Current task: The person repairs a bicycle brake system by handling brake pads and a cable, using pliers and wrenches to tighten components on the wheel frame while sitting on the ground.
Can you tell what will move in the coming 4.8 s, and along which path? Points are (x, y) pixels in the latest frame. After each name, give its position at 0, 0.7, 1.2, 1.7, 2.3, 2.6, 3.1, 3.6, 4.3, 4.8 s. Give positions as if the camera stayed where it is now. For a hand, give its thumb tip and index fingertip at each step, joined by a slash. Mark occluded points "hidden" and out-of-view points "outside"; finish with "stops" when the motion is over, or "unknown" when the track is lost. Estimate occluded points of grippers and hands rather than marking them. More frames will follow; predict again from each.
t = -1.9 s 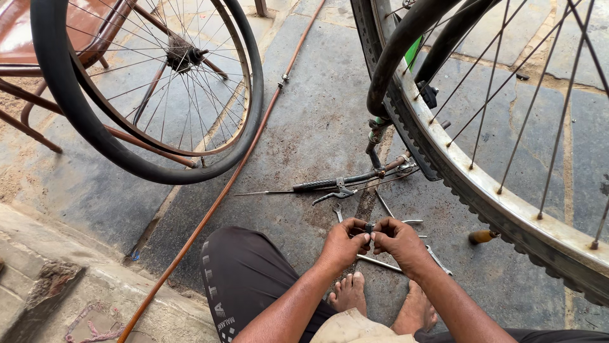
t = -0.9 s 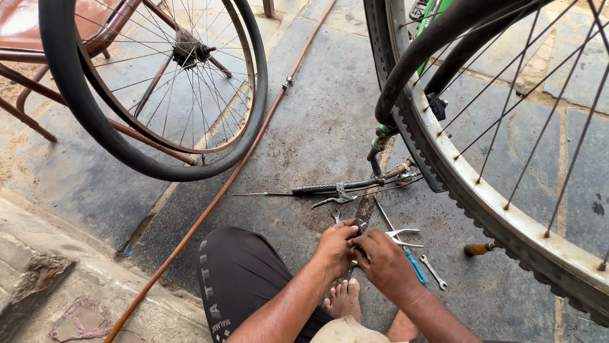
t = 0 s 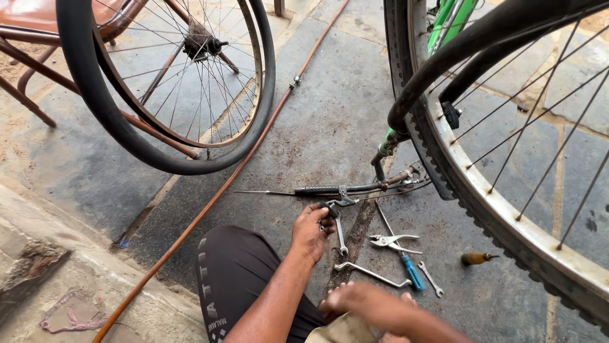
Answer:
black brake pad: (331, 209) (397, 192) (398, 210) (425, 143) (407, 136) (404, 134) stops
small metal nut: hidden hidden hidden hidden hidden (347, 223) (349, 210) (386, 149) (389, 140) (389, 141)
left hand: (325, 209)/(323, 206) (376, 177)/(365, 170) (410, 126)/(396, 134) (322, 199)/(328, 196) (332, 229)/(335, 215) (344, 228)/(350, 206) (346, 212)/(353, 203) (380, 152)/(381, 148) (388, 141)/(390, 138) (388, 138)/(389, 137)
right hand: (335, 291)/(335, 295) (401, 204)/(399, 193) (403, 219)/(402, 211) (419, 154)/(432, 140) (403, 144)/(412, 133) stops

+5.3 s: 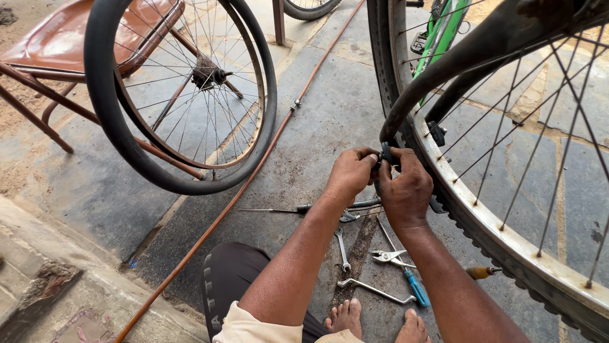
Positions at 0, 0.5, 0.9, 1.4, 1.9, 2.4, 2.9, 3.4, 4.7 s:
left hand: (374, 159)/(380, 159) (374, 165)/(378, 158) (371, 157)/(372, 152) (376, 156)/(373, 153) (361, 170)/(366, 159) (373, 157)/(374, 157) (376, 158)/(378, 156) (379, 160)/(377, 154) (377, 160)/(374, 159)

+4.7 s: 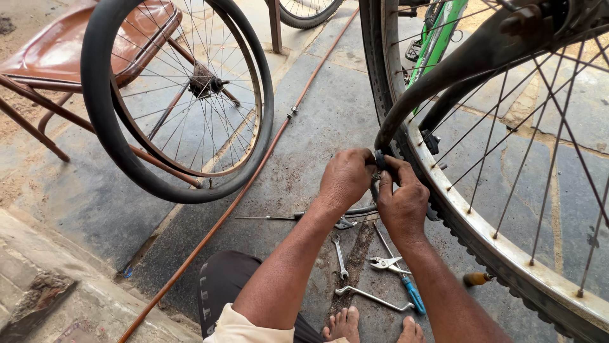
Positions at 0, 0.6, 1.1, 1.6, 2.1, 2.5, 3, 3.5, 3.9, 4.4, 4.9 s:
black brake pad: (380, 160) (382, 160) (396, 158) (408, 152) (411, 152) (411, 151) (410, 152) (409, 152) (411, 151) (405, 153) (404, 155)
left hand: (372, 167)/(370, 167) (373, 166)/(369, 165) (387, 164)/(385, 158) (407, 154)/(400, 153) (417, 161)/(402, 147) (419, 164)/(401, 145) (418, 164)/(399, 145) (417, 165)/(398, 146) (415, 164)/(398, 146) (407, 162)/(401, 150) (406, 162)/(400, 150)
right hand: (384, 174)/(387, 159) (386, 173)/(390, 158) (397, 172)/(410, 154) (399, 199)/(417, 177) (430, 192)/(442, 170) (426, 191)/(440, 169) (423, 190)/(436, 169) (420, 191)/(437, 170) (412, 181)/(431, 152) (413, 167)/(429, 131) (413, 173)/(427, 136)

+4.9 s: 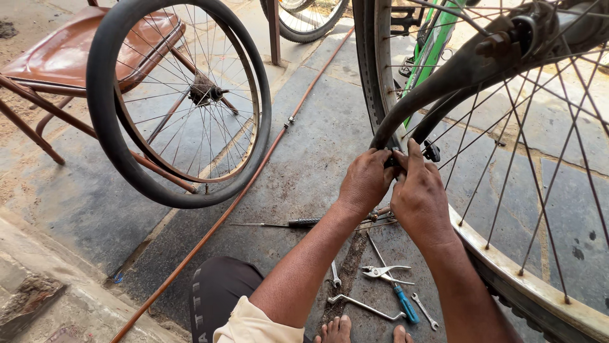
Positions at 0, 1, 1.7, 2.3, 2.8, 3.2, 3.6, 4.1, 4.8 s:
small open-ended wrench: (424, 312) hidden (419, 301) (405, 254) (379, 160) (374, 158) (376, 155) (376, 157) (381, 164)
left hand: (395, 166)/(390, 155) (404, 165)/(387, 151) (404, 170)/(388, 152) (403, 171)/(387, 151) (403, 170)/(389, 150) (404, 169)/(388, 147) (402, 169)/(386, 144) (400, 169)/(386, 143) (395, 169)/(384, 138)
right hand: (401, 176)/(415, 141) (400, 215)/(401, 196) (428, 311)/(429, 304) (404, 274)/(406, 271) (405, 157)/(408, 157) (394, 140)/(402, 147) (401, 157)/(408, 160) (400, 160)/(404, 161) (401, 188)/(406, 174)

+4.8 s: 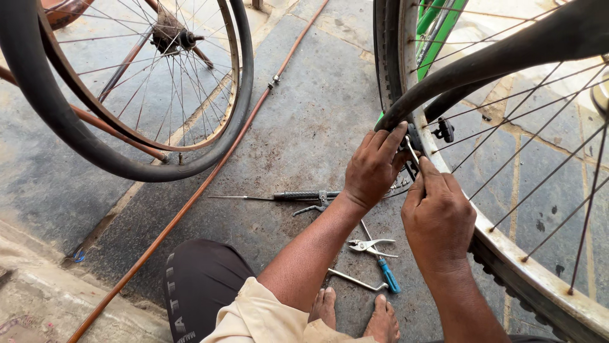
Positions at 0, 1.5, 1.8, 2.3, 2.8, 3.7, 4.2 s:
small open-ended wrench: (414, 153) (422, 147) (413, 139) (410, 162) (424, 152) (422, 168) hidden
right hand: (420, 178)/(426, 162) (435, 157)/(435, 158) (427, 139)/(430, 151) (407, 179)/(407, 189) (439, 150)/(439, 153) (430, 185)/(430, 183) (425, 136)/(431, 145)

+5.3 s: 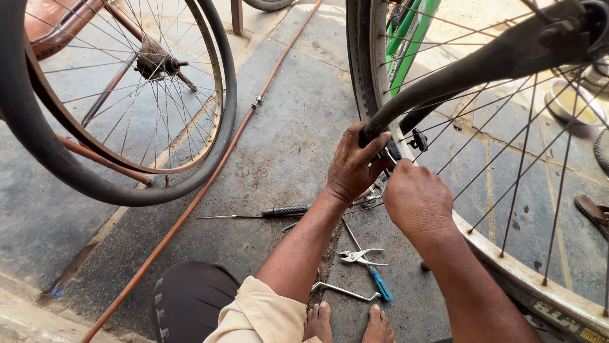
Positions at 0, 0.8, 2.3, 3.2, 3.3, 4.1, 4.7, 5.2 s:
small open-ended wrench: (390, 159) (398, 152) hidden (391, 146) (374, 199) (401, 280) (390, 286) (390, 286)
thin brake cable: (244, 216) (244, 216) (244, 216) (244, 216) (244, 216) (242, 212) (265, 235) (312, 263)
left hand: (393, 164)/(389, 133) (390, 158)/(387, 131) (389, 153)/(391, 127) (392, 161)/(391, 125) (398, 170)/(392, 127) (250, 222)/(241, 217) (243, 231)/(242, 232) (296, 269)/(303, 267)
right hand: (399, 184)/(407, 179) (386, 175)/(393, 175) (398, 159)/(405, 167) (384, 176)/(396, 187) (364, 228)/(373, 235) (408, 298)/(406, 296) (398, 286)/(397, 285) (326, 280)/(317, 260)

